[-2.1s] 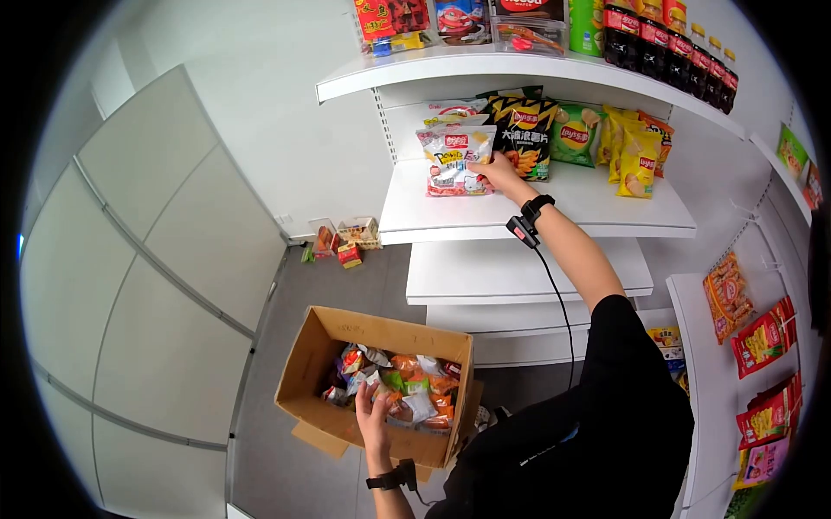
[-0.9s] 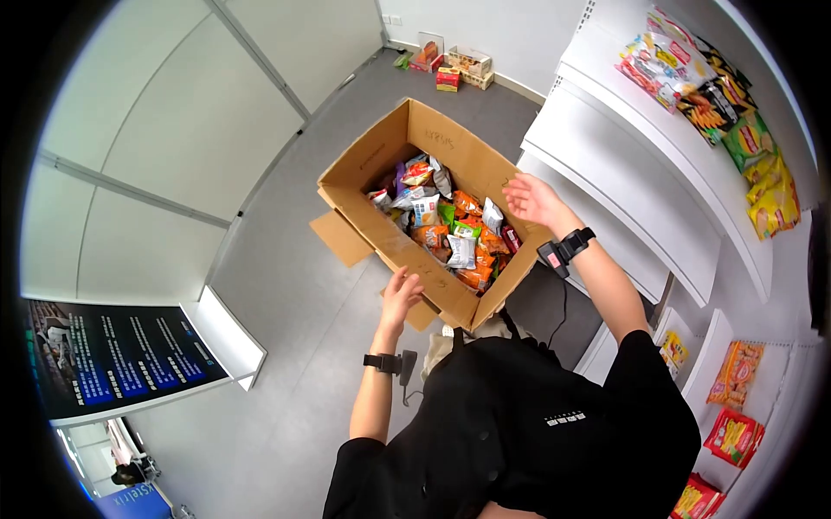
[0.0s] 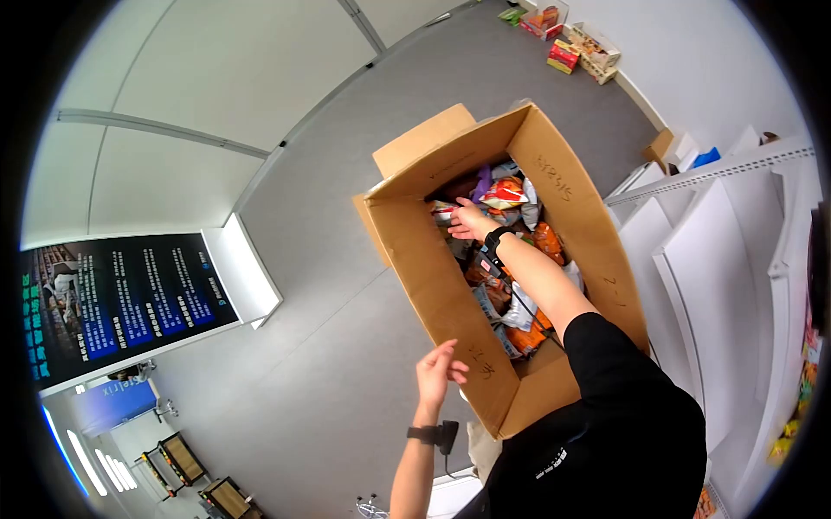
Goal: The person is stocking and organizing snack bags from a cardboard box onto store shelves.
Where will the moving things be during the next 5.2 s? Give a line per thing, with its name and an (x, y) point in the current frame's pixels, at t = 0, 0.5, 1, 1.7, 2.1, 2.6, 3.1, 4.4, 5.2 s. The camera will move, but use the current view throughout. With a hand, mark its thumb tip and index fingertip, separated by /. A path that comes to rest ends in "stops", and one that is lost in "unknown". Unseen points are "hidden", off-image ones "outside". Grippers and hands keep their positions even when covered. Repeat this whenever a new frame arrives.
white and orange potato snack bag: (443, 211) (459, 213) (526, 306) (606, 507) outside (707, 510) hidden hidden hidden
left hand: (447, 348)/(456, 342) (446, 348)/(456, 342) (484, 376)/(482, 346) (590, 506)/(605, 485) outside (701, 518)/(712, 484) unknown
right hand: (451, 214)/(457, 201) (482, 220)/(477, 218) (553, 364)/(548, 339) outside outside outside/(710, 513) unknown

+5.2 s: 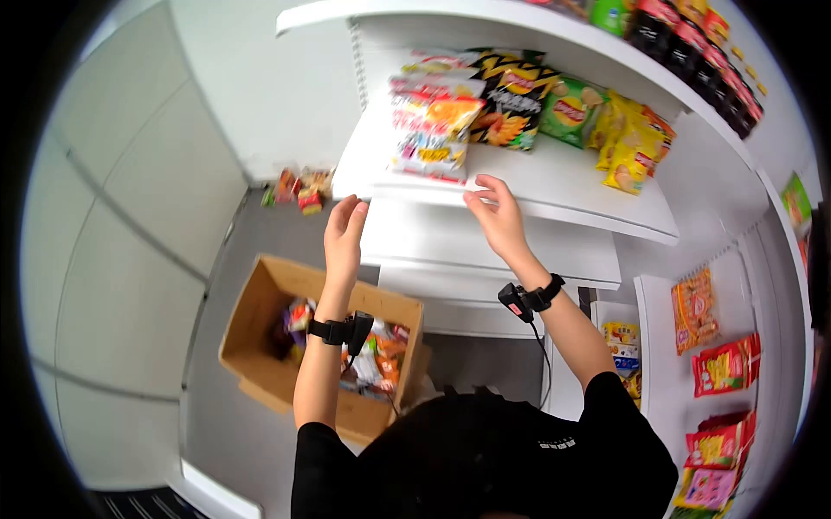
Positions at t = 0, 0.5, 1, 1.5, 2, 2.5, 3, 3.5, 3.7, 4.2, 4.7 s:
blue and white Oishi snack bag: (321, 328) (321, 328) (321, 328) (321, 328) (321, 328) (321, 325) (321, 338) (331, 404) (348, 432) (492, 449) (562, 384)
left hand: (363, 207)/(357, 198) (359, 412)/(361, 401) (319, 462)/(322, 452) (262, 458)/(270, 451) (264, 471)/(273, 468) (290, 475)/(300, 475) (271, 439)/(280, 437) (301, 431)/(300, 409) (333, 458)/(322, 413) (472, 477)/(466, 434) (545, 424)/(532, 388)
right hand: (466, 197)/(478, 180) (440, 336)/(433, 334) (383, 376)/(380, 378) (311, 390)/(315, 392) (298, 342)/(306, 336) (306, 335)/(311, 332) (312, 342)/(319, 348) (359, 408)/(359, 414) (386, 440)/(391, 449) (563, 437)/(559, 424) (575, 430)/(578, 389)

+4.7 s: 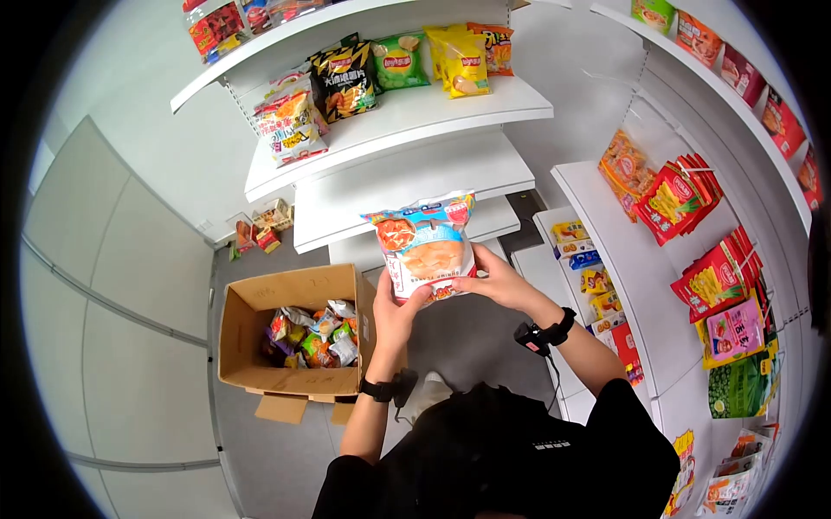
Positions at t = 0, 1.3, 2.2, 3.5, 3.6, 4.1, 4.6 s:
blue and white Oishi snack bag: (425, 247) (347, 96) (348, 99) stops
left hand: (426, 288)/(405, 262) (314, 157)/(290, 141) (324, 201)/(303, 187) (304, 415)/(307, 412) (294, 412)/(297, 410) (278, 373)/(285, 370) (268, 375)/(277, 373)
right hand: (457, 283)/(454, 251) (358, 105)/(356, 99) (365, 117)/(369, 108) (333, 305)/(331, 311) (317, 308)/(317, 315) (294, 293)/(295, 301) (268, 310)/(276, 313)

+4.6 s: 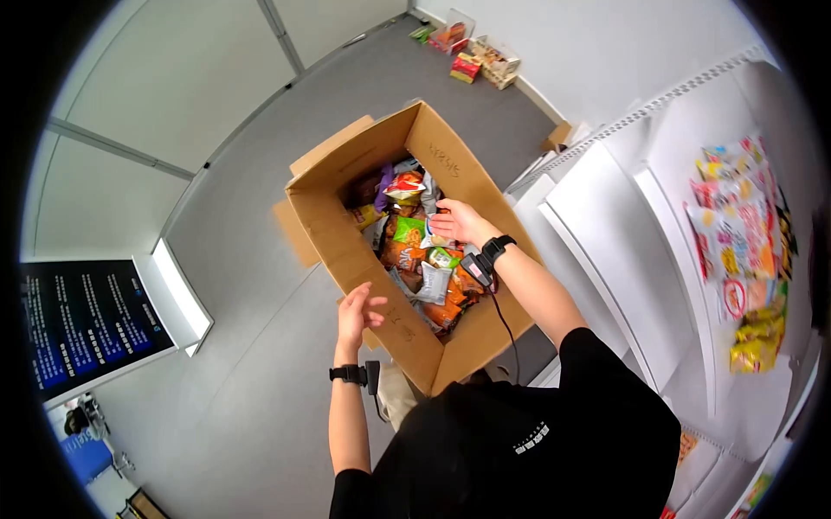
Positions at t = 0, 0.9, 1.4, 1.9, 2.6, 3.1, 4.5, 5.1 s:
orange and cream chip bag: (405, 187) (399, 199) (492, 350) (569, 450) (664, 463) (741, 429) (758, 364) (759, 364)
yellow Lay's chip bag: (754, 353) (754, 353) (754, 353) (754, 353) (754, 353) (754, 353) (754, 353) (728, 394)
left hand: (364, 290)/(371, 284) (373, 291)/(374, 289) (483, 371)/(465, 320) (576, 454)/(579, 429) (668, 467)/(669, 454) (693, 442)/(709, 413) (709, 411)/(719, 400) (718, 408)/(743, 392)
right hand: (438, 202)/(436, 207) (413, 201)/(410, 200) (537, 337)/(522, 341) (608, 447)/(597, 430) (652, 478)/(665, 461) (736, 439)/(741, 428) (756, 381)/(757, 371) (720, 419)/(730, 409)

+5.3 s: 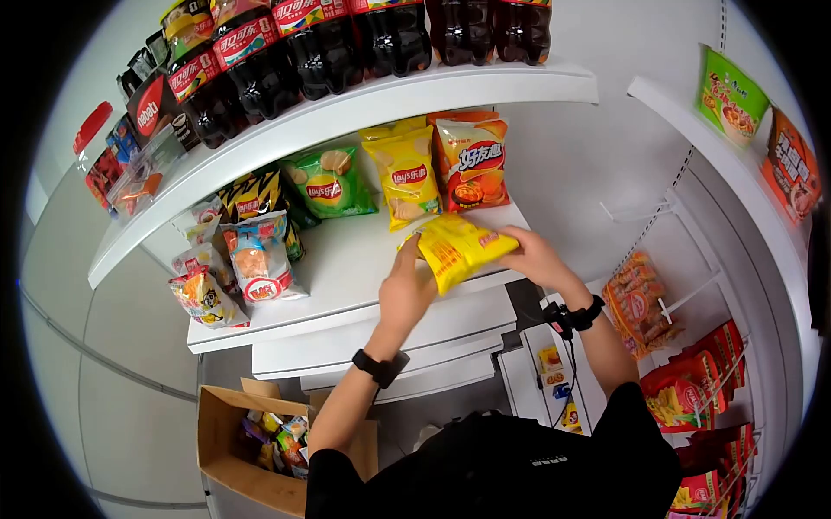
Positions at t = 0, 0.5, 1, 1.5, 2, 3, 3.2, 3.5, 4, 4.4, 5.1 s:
yellow Lay's chip bag: (460, 248) (415, 194) (412, 188) (414, 194) stops
yellow Lay's chip bag: (271, 423) (271, 423) (271, 423) (271, 423) (271, 423) (271, 423) (271, 423) (271, 423) (275, 421) (264, 425) (244, 480)
left hand: (440, 274)/(412, 234) (414, 234)/(398, 220) (411, 230)/(401, 227) (398, 254)/(376, 239) (325, 433)/(328, 430) (262, 512)/(267, 509) (252, 498)/(257, 497) (247, 495)/(254, 493) (250, 496)/(258, 495) (249, 495)/(257, 494) (236, 493)/(251, 485)
right hand: (496, 256)/(489, 234) (428, 164)/(438, 181) (410, 208)/(409, 204) (418, 224)/(412, 229) (379, 360)/(375, 366) (262, 428)/(264, 431) (241, 424)/(245, 428) (253, 423)/(259, 425) (267, 413)/(271, 412) (263, 426)/(269, 424) (237, 456)/(237, 463)

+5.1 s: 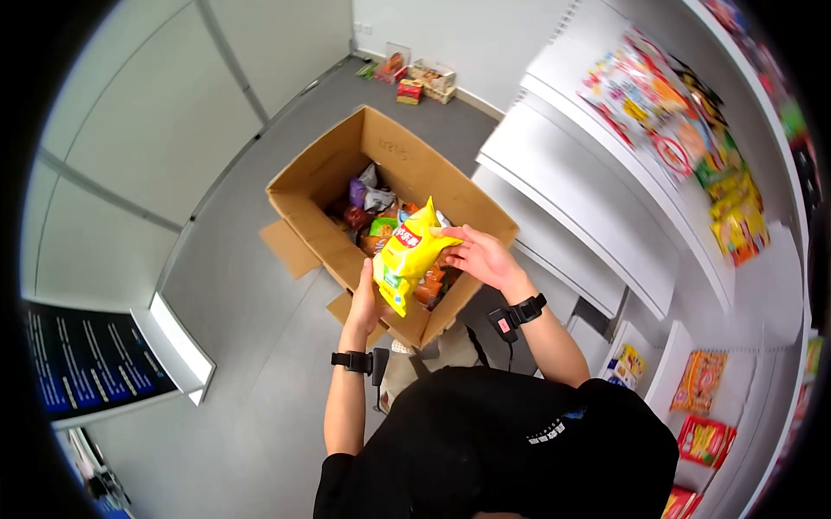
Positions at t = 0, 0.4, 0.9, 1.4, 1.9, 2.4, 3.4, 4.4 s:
yellow Lay's chip bag: (409, 254) (541, 262) (702, 324) (755, 283) (744, 246) stops
left hand: (368, 262)/(391, 264) (517, 294)/(519, 278) (673, 345)/(671, 325) (722, 299)/(721, 273) (727, 267)/(727, 242) (722, 262)/(721, 242) (452, 351)/(454, 346) (362, 281)/(360, 281)
right hand: (470, 225)/(446, 230) (608, 288)/(597, 259) (699, 349)/(705, 326) (749, 299)/(754, 279) (742, 263)/(745, 247) (738, 270)/(739, 256) (619, 314)/(610, 313) (511, 208)/(500, 213)

